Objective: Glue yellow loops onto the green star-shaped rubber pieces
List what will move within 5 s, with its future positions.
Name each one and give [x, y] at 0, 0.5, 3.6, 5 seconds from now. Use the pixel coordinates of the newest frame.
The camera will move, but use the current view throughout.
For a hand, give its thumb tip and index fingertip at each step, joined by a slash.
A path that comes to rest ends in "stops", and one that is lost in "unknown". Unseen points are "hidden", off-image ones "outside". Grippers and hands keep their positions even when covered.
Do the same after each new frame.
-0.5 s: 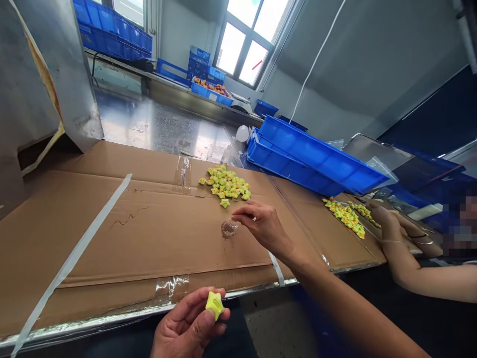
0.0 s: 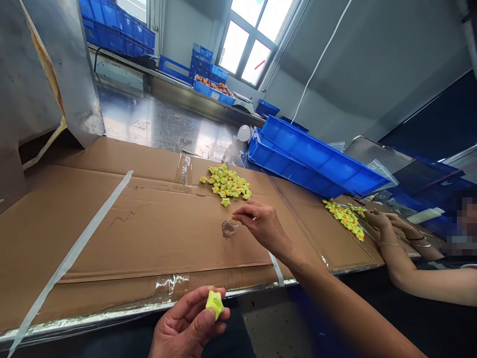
green rubber star: hidden [214, 305] [228, 294] [225, 299]
yellow loop: [233, 219] [233, 220] [254, 261] [228, 289]
right hand: [235, 214]/[233, 218] [236, 214]/[233, 219] [253, 253]/[253, 256] [230, 285]/[227, 287]

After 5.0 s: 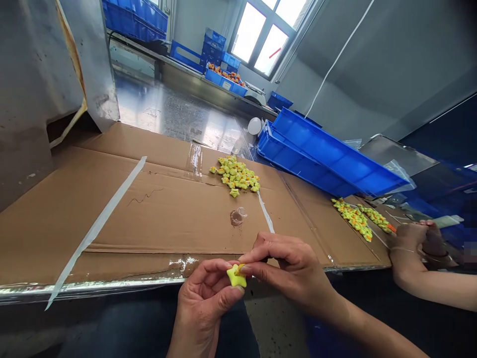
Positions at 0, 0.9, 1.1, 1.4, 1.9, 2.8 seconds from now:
green rubber star: [236, 277] [233, 288] [230, 283] [226, 279] [223, 283] [212, 268]
yellow loop: [240, 268] [236, 278] [235, 271] [232, 265] [224, 267] [201, 264]
left hand: [244, 283]/[230, 268] [242, 290]/[230, 280] [238, 286]/[226, 275] [231, 278]/[225, 265] [223, 285]/[225, 266] [217, 277]/[205, 258]
right hand: [241, 265]/[239, 266] [235, 275]/[235, 280] [232, 276]/[230, 269] [243, 246]/[230, 232] [248, 260]/[237, 255] [255, 290]/[243, 282]

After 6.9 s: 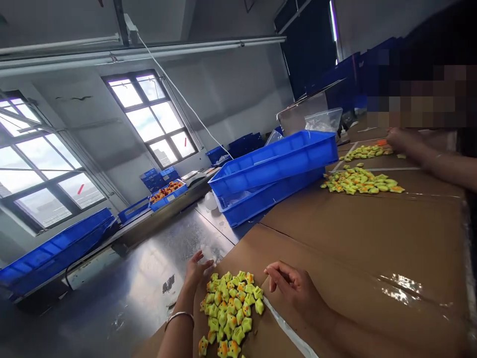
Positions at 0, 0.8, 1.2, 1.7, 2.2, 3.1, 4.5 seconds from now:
left hand: [206, 253]/[205, 249] outside outside outside outside outside outside

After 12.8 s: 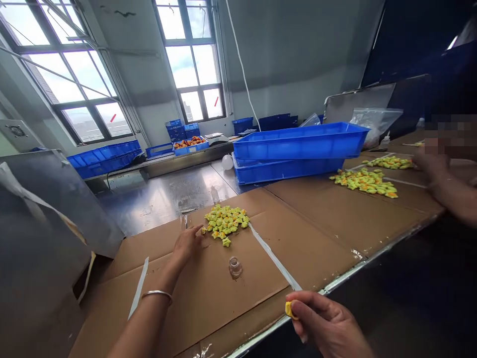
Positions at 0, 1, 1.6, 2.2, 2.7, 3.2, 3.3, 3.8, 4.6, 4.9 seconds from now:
green rubber star: [203, 230] hidden [242, 348] [239, 357] [235, 351] [231, 345] stops
yellow loop: [291, 309] [273, 310] [261, 325] [253, 332] [251, 291] [231, 258] stops
right hand: [288, 296]/[287, 299] [270, 303]/[270, 304] [258, 318]/[260, 323] [250, 324]/[251, 327] [248, 284]/[250, 284] [231, 256]/[230, 260] stops

